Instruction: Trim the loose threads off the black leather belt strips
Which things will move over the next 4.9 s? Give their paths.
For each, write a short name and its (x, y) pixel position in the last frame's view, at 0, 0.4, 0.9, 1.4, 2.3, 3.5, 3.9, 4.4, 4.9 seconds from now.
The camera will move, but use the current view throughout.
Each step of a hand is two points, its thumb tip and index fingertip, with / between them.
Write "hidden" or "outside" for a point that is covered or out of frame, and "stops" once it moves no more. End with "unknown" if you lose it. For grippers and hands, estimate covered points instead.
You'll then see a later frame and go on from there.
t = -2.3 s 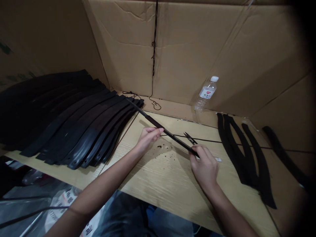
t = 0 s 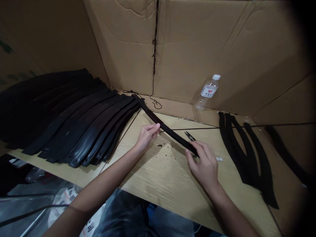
long dark cord: (207, 128) (208, 128) (208, 130) (207, 132) (207, 135) (208, 130) (209, 128) (208, 131) (207, 130)
right hand: (189, 150)/(188, 143) (187, 150)/(190, 145) (186, 150)/(188, 143) (187, 152)/(188, 149) (188, 151)/(188, 147) (184, 152)/(184, 142) (185, 152)/(186, 143) (187, 152)/(186, 144) (183, 152)/(186, 148)

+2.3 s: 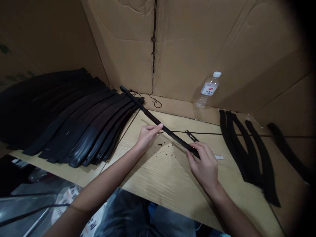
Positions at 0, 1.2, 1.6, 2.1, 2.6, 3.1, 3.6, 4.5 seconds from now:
long dark cord: (207, 134) (208, 129) (209, 126) (209, 129) (208, 129) (208, 132) (209, 129) (215, 135)
right hand: (188, 150)/(188, 146) (184, 151)/(184, 141) (185, 151)/(186, 142) (188, 151)/(186, 143) (184, 151)/(186, 147) (185, 150)/(185, 142) stops

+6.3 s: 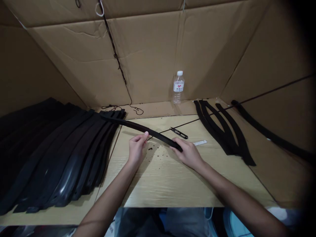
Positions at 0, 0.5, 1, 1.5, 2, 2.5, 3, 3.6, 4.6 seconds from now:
right hand: (172, 147)/(170, 143) (173, 142)/(170, 135) (174, 144)/(172, 139) (170, 147)/(169, 142) (174, 147)/(169, 144) (173, 143)/(173, 139) (172, 144)/(170, 138) (173, 146)/(170, 145) (174, 146)/(168, 144)

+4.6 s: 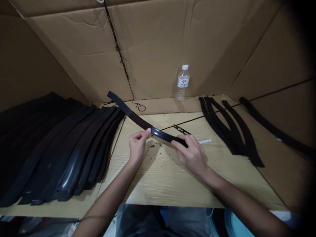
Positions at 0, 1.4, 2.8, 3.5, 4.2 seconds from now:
curved black strip: (146, 126) (145, 124) (139, 121) (144, 125) (143, 125)
right hand: (177, 144)/(171, 142) (176, 144)/(171, 140) (173, 145)/(169, 140) (171, 147)/(172, 145) (176, 141)/(171, 133)

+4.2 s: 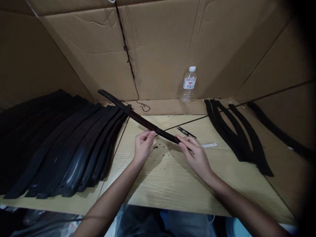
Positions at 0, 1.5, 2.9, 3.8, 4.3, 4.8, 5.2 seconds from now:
curved black strip: (148, 125) (150, 123) (148, 128) (150, 129) (152, 130) (151, 127) (149, 128)
long dark cord: (200, 118) (201, 125) (200, 128) (198, 128) (200, 130) (198, 124) (199, 129)
right hand: (180, 144)/(175, 135) (176, 148)/(178, 145) (179, 148)/(177, 145) (177, 150)/(177, 145) (178, 150)/(175, 145) (176, 151)/(171, 138) (179, 149)/(175, 144)

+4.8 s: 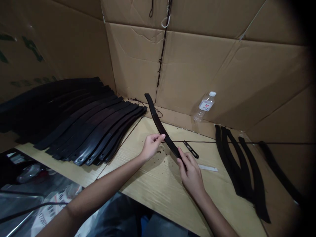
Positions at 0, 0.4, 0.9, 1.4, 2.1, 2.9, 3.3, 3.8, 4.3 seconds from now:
left hand: (166, 134)/(164, 144) (169, 138)/(163, 147) (169, 136)/(161, 146) (169, 136)/(163, 145) (164, 132)/(159, 143) (168, 135)/(162, 143) (164, 132)/(157, 143) stops
right hand: (179, 160)/(177, 147) (182, 159)/(180, 153) (178, 160)/(178, 153) (181, 160)/(178, 153) (180, 161)/(177, 150) (184, 163)/(176, 157) (179, 160)/(179, 152) (182, 160)/(179, 155) (183, 159)/(184, 152)

